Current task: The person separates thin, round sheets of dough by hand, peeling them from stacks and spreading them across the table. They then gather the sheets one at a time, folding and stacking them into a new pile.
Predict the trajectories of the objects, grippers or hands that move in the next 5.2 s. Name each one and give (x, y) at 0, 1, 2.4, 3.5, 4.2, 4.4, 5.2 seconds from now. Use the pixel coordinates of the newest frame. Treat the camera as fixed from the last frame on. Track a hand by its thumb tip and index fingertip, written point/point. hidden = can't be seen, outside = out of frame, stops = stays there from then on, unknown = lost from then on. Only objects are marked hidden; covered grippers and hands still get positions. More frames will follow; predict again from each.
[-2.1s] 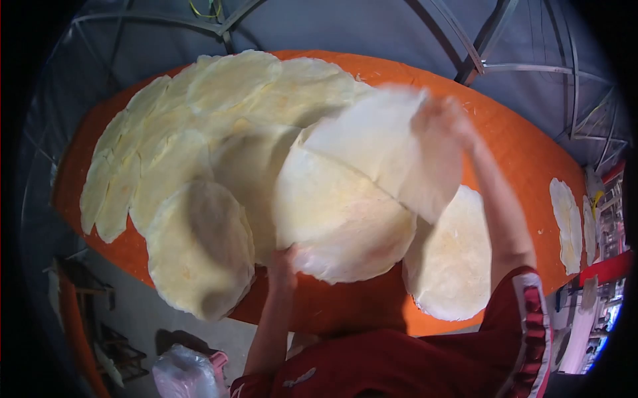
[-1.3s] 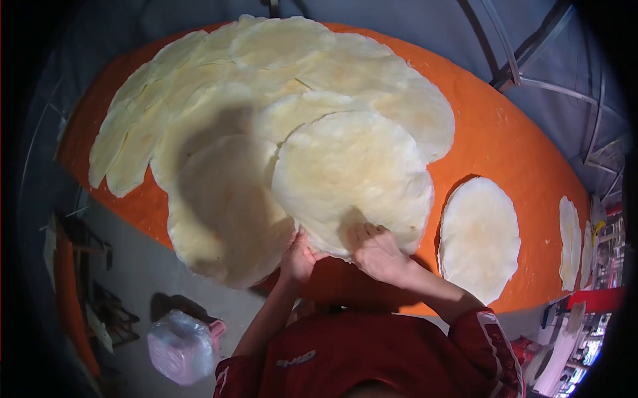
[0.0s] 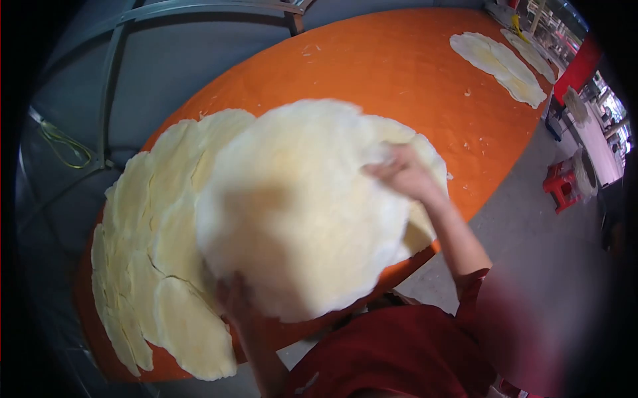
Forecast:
thin round dough sheets: (304, 209) (345, 203) stops
left hand: (238, 275)/(230, 269) (200, 363)/(188, 370) (203, 372)/(204, 364) (190, 362)/(185, 359) (199, 367)/(200, 363) (197, 367)/(199, 366) (202, 381)/(207, 374)
right hand: (368, 170)/(368, 162) (378, 186)/(379, 168) (150, 298)/(148, 297) (195, 364)/(192, 348) (150, 260)/(154, 254) (96, 201)/(107, 200) (222, 370)/(213, 366)

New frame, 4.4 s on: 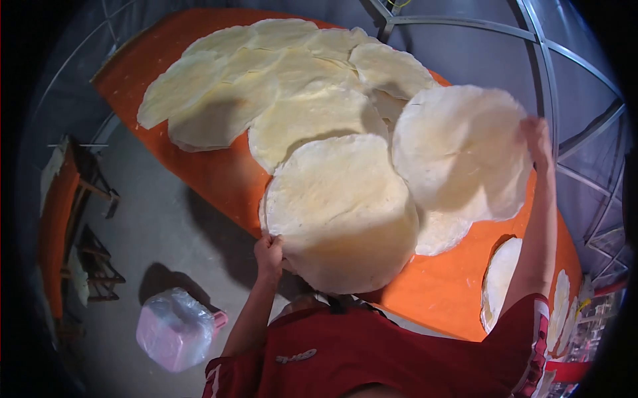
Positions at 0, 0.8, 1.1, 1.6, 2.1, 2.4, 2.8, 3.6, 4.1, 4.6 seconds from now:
thin round dough sheets: (342, 212) (336, 214) (336, 216) (393, 184) (384, 218) (426, 226) (529, 279) (521, 278) stops
thin round dough sheets: (439, 231) (439, 231) (439, 231) (439, 231) (439, 231) (439, 231) (439, 231) (430, 195) (431, 192) (373, 193)
thin round dough sheets: (479, 172) (479, 172) (479, 172) (479, 172) (479, 172) (479, 172) (479, 172) (479, 172) (485, 174) (473, 207)
left hand: (280, 234)/(283, 238) (276, 258)/(290, 258) (294, 256)/(297, 251) (315, 226)/(307, 207) (326, 210)/(314, 206) (370, 211)/(359, 195) (513, 257)/(512, 244) (419, 206)/(416, 188) (407, 211)/(399, 203) (381, 206)/(379, 189)
right hand: (524, 120)/(522, 130) (328, 279)/(325, 265) (329, 280)/(325, 259) (470, 204)/(461, 199) (430, 243)/(435, 233) (485, 235)/(490, 216) (536, 311)/(542, 306) (501, 245)/(503, 234) (487, 202)/(484, 195) (484, 229)/(479, 219)

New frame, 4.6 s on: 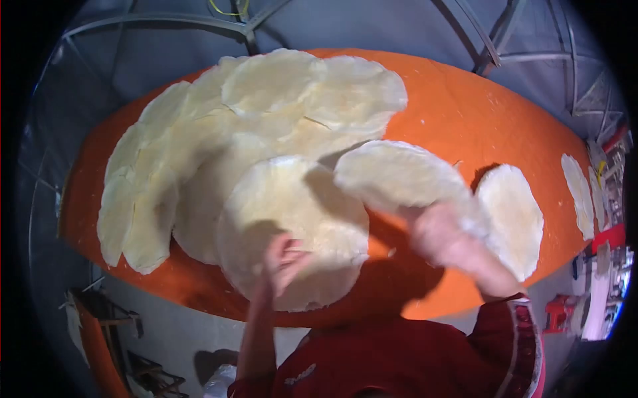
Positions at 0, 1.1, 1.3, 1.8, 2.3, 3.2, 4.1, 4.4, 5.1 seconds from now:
thin round dough sheets: (292, 234) (249, 223) (249, 223) (249, 223) hidden hidden hidden hidden hidden
thin round dough sheets: (409, 184) (381, 221) (352, 228) (345, 227) (296, 232) (282, 233) (255, 255) (275, 238) (286, 203)
left hand: (294, 254)/(285, 237) (301, 239)/(301, 236) (279, 245)/(281, 242) (274, 253)/(294, 247) (241, 287)/(237, 277) (252, 289)/(253, 279) (257, 294)/(258, 286) (264, 304)/(262, 289) (254, 274)/(248, 253)
right hand: (422, 220)/(410, 211) (490, 183)/(490, 182) (523, 122)/(523, 127) (316, 312)/(307, 267) (307, 269)/(293, 255) (258, 295)/(261, 283) (253, 154)/(253, 143) (282, 302)/(267, 286) (344, 235)/(332, 205)

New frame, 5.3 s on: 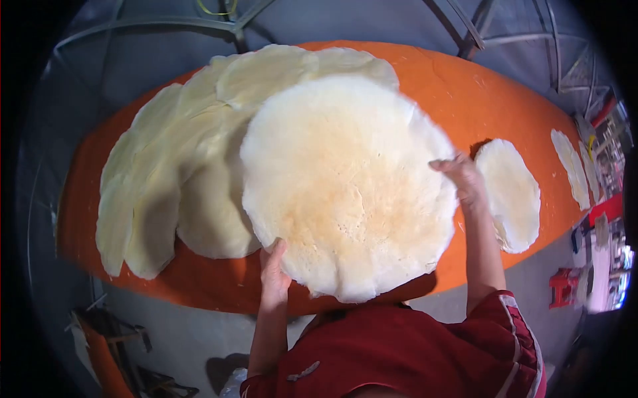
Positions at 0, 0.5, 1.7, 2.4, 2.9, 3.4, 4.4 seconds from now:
thin round dough sheets: (347, 187) (386, 202) (508, 191) stops
thin round dough sheets: hidden hidden (347, 115) (343, 136) (344, 197) (294, 225) (231, 251)
thin round dough sheets: (359, 68) (359, 68) (359, 68) (359, 68) (352, 96) (367, 163) (310, 216)
left hand: (284, 242)/(281, 227) (320, 225)/(302, 211) (363, 157)/(357, 161) (342, 164)/(341, 168) (343, 272)/(331, 281) (345, 220)/(329, 211) (276, 282)/(283, 269)
right hand: (432, 169)/(426, 151) (442, 195)/(439, 190) (520, 198)/(521, 191) (393, 105)/(387, 90) (379, 133)/(373, 119) (368, 182)/(376, 181) (311, 269)/(302, 255)

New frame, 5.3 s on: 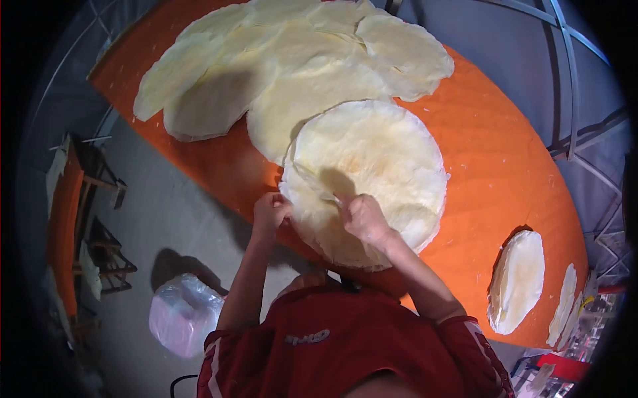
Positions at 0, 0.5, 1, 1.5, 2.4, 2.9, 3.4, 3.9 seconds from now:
thin round dough sheets: (365, 184) (367, 176) (370, 184) (366, 179) (412, 199) (461, 208) (515, 281) (520, 279)
left hand: (292, 207)/(288, 199) (298, 179)/(306, 178) (292, 185)/(278, 171) (273, 186)/(320, 188) (358, 180)/(354, 173) (401, 180)/(393, 163) (508, 268)/(509, 255) (507, 270)/(513, 255)
right hand: (348, 214)/(340, 198) (316, 217)/(327, 195) (513, 100)/(504, 89) (346, 238)/(335, 213) (475, 223)/(466, 216) (512, 239)/(519, 219) (520, 313)/(524, 311) (525, 308)/(527, 303)

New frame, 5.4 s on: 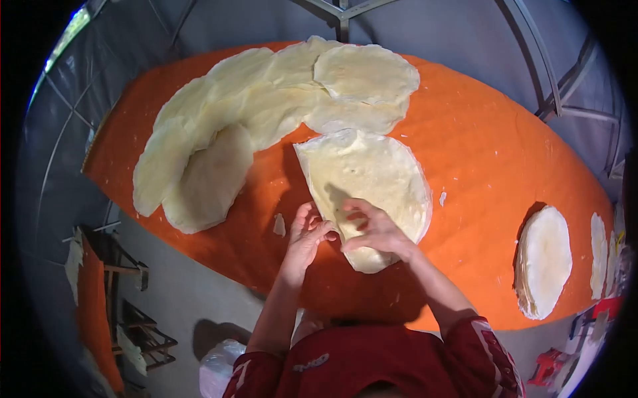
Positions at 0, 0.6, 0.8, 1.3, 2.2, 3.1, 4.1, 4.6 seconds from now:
thin round dough sheets: (369, 196) (353, 194) (351, 197) (346, 193) (341, 184) (322, 211) (337, 193) (315, 208)
left hand: (328, 222)/(322, 205) (318, 225)/(314, 210) (315, 228)/(311, 211) (309, 234)/(307, 217) (267, 233)/(271, 234) (275, 225)/(279, 230) (265, 240)/(269, 245) (262, 235)/(267, 238)
right hand: (345, 250)/(345, 204) (318, 247)/(326, 214) (315, 250)/(331, 213) (318, 238)/(323, 216) (345, 234)/(334, 221) (322, 210)/(320, 209) (341, 224)/(334, 211) (285, 274)/(283, 250)

